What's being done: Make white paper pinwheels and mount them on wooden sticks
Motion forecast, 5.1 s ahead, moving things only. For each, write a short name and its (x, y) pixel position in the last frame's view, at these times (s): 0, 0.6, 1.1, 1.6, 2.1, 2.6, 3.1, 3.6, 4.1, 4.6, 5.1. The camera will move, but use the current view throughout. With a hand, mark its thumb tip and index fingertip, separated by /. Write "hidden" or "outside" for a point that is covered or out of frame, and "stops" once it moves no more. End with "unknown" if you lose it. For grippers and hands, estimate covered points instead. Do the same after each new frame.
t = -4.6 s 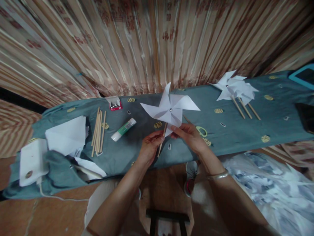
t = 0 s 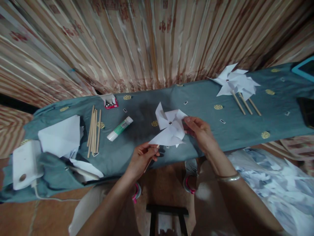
white paper pinwheel: (170, 125) (167, 132) (167, 131) (167, 132) (165, 135) (166, 136) (164, 135) stops
wooden stick: (151, 157) hidden hidden hidden hidden (136, 148) stops
silver thumbtack: (170, 123) hidden hidden hidden hidden hidden (164, 135) stops
left hand: (162, 149)/(159, 148) (157, 153)/(156, 150) (150, 150)/(152, 145) (153, 147)/(154, 143) (153, 138)/(156, 139) (156, 131)/(163, 135) (165, 135)/(163, 135) stops
right hand: (184, 119)/(184, 121) (167, 130)/(169, 127) (167, 130)/(168, 129) (168, 131)/(168, 129) (166, 133)/(166, 133) (166, 136)/(165, 133) (163, 136)/(164, 134) (165, 134)/(171, 129) (166, 137)/(167, 135) (166, 135)/(162, 134) (166, 136)/(164, 137)

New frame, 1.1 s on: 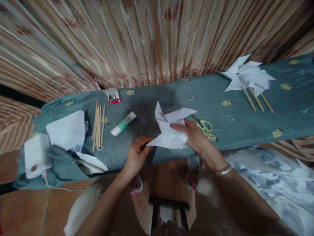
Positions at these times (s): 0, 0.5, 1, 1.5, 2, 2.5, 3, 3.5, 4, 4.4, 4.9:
white paper pinwheel: (171, 127) (171, 128) (169, 131) (170, 132) (167, 131) (168, 131) (167, 131) (167, 131) (167, 131) (167, 132) (157, 124)
silver thumbtack: hidden hidden hidden hidden (167, 131) (167, 130) (167, 130) (167, 130) (167, 130) (168, 132) (181, 128)
left hand: (153, 145)/(155, 141) (156, 142)/(157, 139) (157, 133)/(160, 135) (160, 127)/(166, 131) (169, 131)/(167, 131) (167, 131)/(166, 132) (167, 130)/(167, 130) (167, 130)/(166, 130) (167, 130)/(166, 130) (168, 131)/(167, 132) (157, 124)/(155, 123)
right hand: (171, 126)/(172, 125) (172, 127)/(172, 125) (170, 129)/(170, 129) (170, 132)/(169, 129) (167, 132)/(168, 130) (168, 130)/(175, 125) (170, 133)/(170, 131) (170, 131)/(166, 130) (169, 132)/(168, 133) (167, 133)/(171, 134) (181, 128)/(183, 128)

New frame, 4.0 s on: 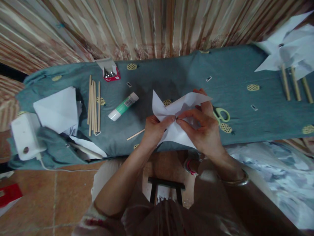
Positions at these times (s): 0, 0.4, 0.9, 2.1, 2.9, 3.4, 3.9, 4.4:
white paper pinwheel: (176, 119) (176, 120) (164, 110) (174, 116) (176, 118) (177, 119) (165, 109) (162, 110)
silver thumbtack: (176, 118) (176, 120) (191, 116) (178, 117) (179, 119) (179, 119) (184, 118) (187, 118)
left hand: (176, 118)/(174, 117) (177, 119)/(175, 120) (164, 109)/(161, 107) (176, 114)/(173, 113) (178, 117)/(176, 115) (180, 119)/(175, 117) (166, 109)/(161, 109) (164, 110)/(159, 109)
right hand: (179, 120)/(177, 121) (176, 121)/(180, 122) (192, 116)/(194, 116) (183, 119)/(181, 120) (180, 120)/(182, 123) (181, 120)/(182, 121) (211, 103)/(207, 99) (189, 120)/(185, 121)

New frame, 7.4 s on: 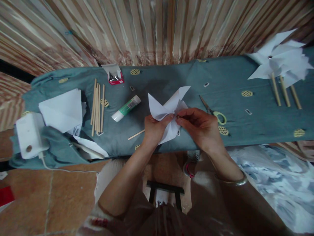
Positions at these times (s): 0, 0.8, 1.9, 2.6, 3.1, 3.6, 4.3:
white paper pinwheel: (170, 114) (172, 116) (173, 118) (174, 120) (175, 119) stops
left hand: (174, 115)/(171, 114) (177, 116)/(172, 113) (177, 118)/(174, 117) stops
right hand: (176, 120)/(177, 116) (179, 121)/(174, 118) (181, 121)/(178, 121) (180, 121)/(179, 122) (181, 120)/(179, 122) (179, 122)/(191, 99) (180, 118)/(195, 96)

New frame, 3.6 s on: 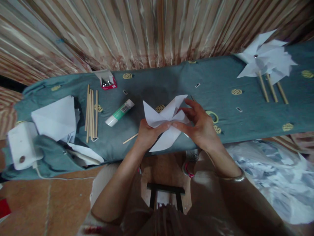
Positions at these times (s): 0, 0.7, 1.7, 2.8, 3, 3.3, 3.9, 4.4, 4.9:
white paper pinwheel: (169, 122) (169, 120) (169, 120) (170, 126) (171, 127) (189, 124) (181, 139) (189, 151) (189, 151)
wooden stick: (135, 136) (135, 136) (135, 136) (135, 136) (135, 136) (134, 139) (147, 128) (179, 133) (180, 134)
left hand: (171, 123)/(167, 119) (170, 121)/(167, 119) (169, 120)/(165, 122) (172, 126)/(167, 121) (173, 128)/(168, 125) (171, 136)/(169, 120) (164, 119)/(167, 119) (179, 134)/(181, 132) (180, 136)/(183, 134)
right hand: (172, 123)/(183, 100) (172, 120)/(186, 98) (170, 119)/(180, 101) (171, 127)/(177, 111) (170, 129)/(175, 115) (189, 124)/(194, 113) (187, 139)/(185, 138) (198, 151)/(194, 145) (197, 148)/(193, 144)

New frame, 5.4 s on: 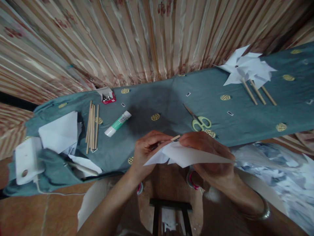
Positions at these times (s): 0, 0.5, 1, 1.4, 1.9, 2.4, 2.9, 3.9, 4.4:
white paper pinwheel: (180, 154) (180, 154) (180, 154) (179, 154) (180, 155) (176, 150) (166, 152) (158, 155) (159, 154)
wooden stick: (171, 140) (171, 140) (171, 140) (171, 140) (172, 140) (176, 137) (150, 188) (151, 200) (148, 201)
left hand: (173, 142)/(174, 141) (172, 142)/(174, 140) (173, 142)/(175, 141) (173, 142)/(175, 141) (173, 143)/(175, 141) (173, 148)/(176, 144) (165, 160)/(164, 168) (163, 171)/(166, 172) (161, 174)/(166, 175)
right hand: (191, 150)/(180, 145) (189, 150)/(180, 145) (191, 150)/(180, 144) (190, 151)/(181, 146) (189, 151)/(181, 146) (186, 143)/(181, 141) (165, 151)/(168, 149) (162, 154)/(167, 151) (162, 152)/(167, 152)

